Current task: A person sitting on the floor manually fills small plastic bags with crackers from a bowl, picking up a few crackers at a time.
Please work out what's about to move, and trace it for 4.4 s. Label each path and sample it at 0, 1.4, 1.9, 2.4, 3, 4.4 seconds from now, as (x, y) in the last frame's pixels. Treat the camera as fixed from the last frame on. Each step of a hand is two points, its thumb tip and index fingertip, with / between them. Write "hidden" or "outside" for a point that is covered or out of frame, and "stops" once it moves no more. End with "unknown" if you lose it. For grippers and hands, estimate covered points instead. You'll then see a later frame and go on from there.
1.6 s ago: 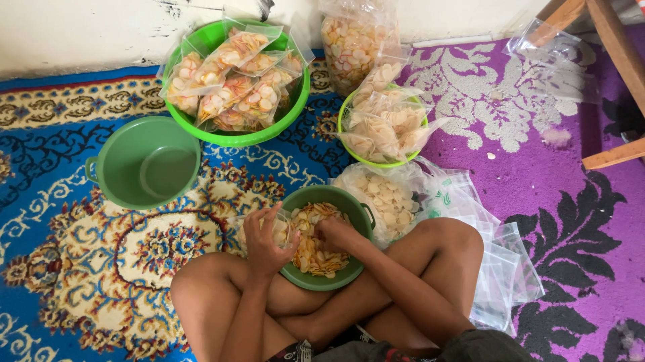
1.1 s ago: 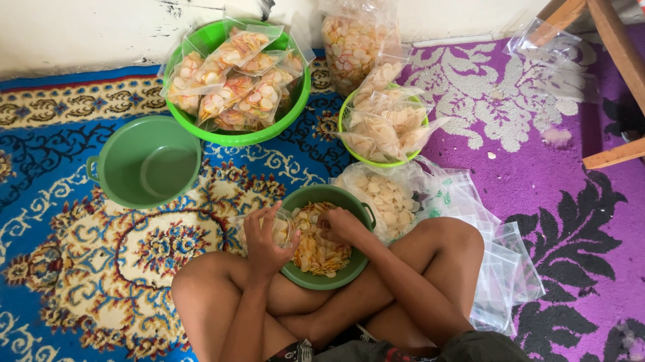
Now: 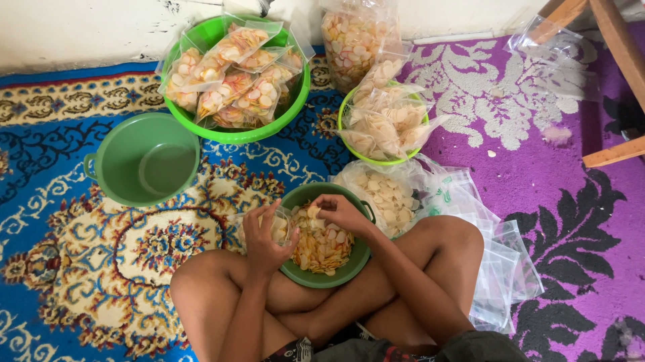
pinch of round crackers: (313, 211) (310, 210) (306, 208) (296, 216) hidden hidden
right hand: (318, 215)/(313, 211) (313, 219)/(310, 209) (309, 211)/(308, 203) (301, 218)/(300, 208) (296, 228)/(293, 222) outside

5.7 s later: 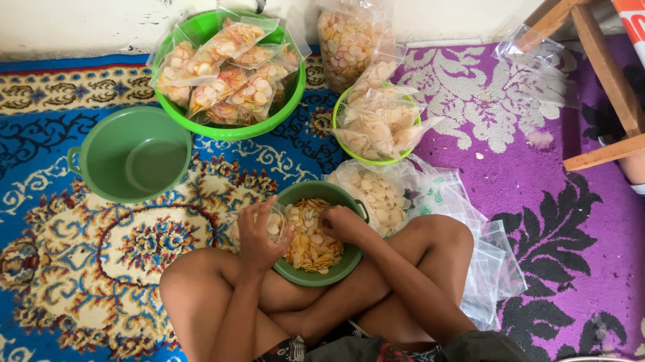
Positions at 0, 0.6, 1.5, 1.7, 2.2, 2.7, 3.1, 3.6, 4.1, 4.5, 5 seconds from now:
pinch of round crackers: hidden hidden (313, 209) (311, 211) (295, 222) hidden hidden hidden hidden hidden hidden
right hand: (325, 231)/(326, 226) (320, 221)/(319, 217) (313, 212)/(314, 209) (313, 215)/(314, 209) (303, 221)/(298, 215) (321, 216)/(322, 208) (320, 225)/(310, 205) (318, 231)/(313, 216) (320, 232)/(316, 220) (323, 230)/(319, 221) (320, 214)/(317, 211)

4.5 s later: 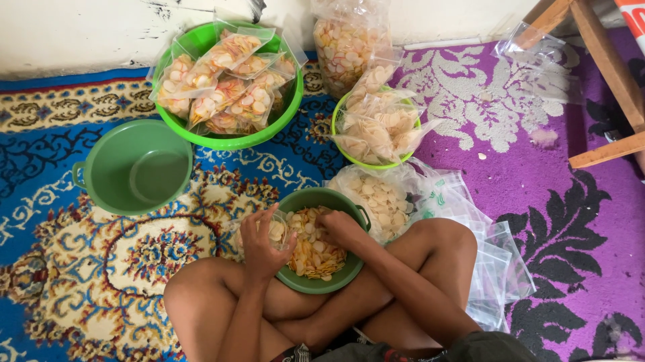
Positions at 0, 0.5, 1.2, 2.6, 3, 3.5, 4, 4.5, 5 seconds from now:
pinch of round crackers: hidden (322, 218) (314, 214) (297, 220) (296, 225) (295, 222) hidden hidden hidden
right hand: (324, 238)/(321, 228) (319, 222)/(317, 219) (315, 216)/(313, 211) (304, 229)/(301, 222) (304, 230)/(299, 218) (305, 227)/(302, 218) (324, 247)/(329, 235) (327, 249)/(328, 238) (331, 248)/(333, 241)

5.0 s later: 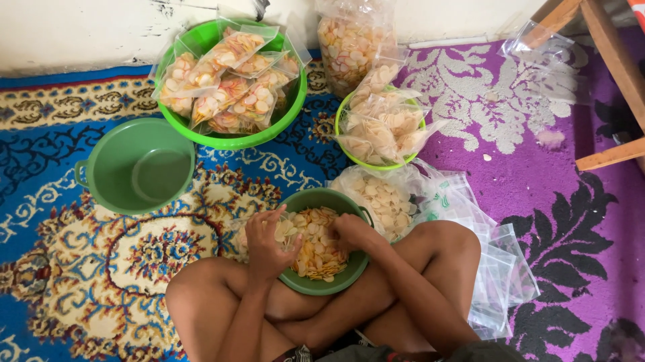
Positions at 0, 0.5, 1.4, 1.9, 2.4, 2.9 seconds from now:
small clear plastic bag of crackers: (265, 234) (269, 231) (269, 231) (257, 243) (242, 259) (263, 239)
left hand: (300, 234)/(284, 205) (303, 235)/(282, 205) (301, 235)/(285, 203) (293, 243)/(244, 210) (207, 283)/(195, 227) (234, 257)/(231, 193)
right hand: (334, 248)/(336, 240) (317, 223)/(317, 211) (301, 233)/(301, 225) (317, 220)/(319, 215) (326, 230)/(321, 215) (322, 247)/(288, 205)

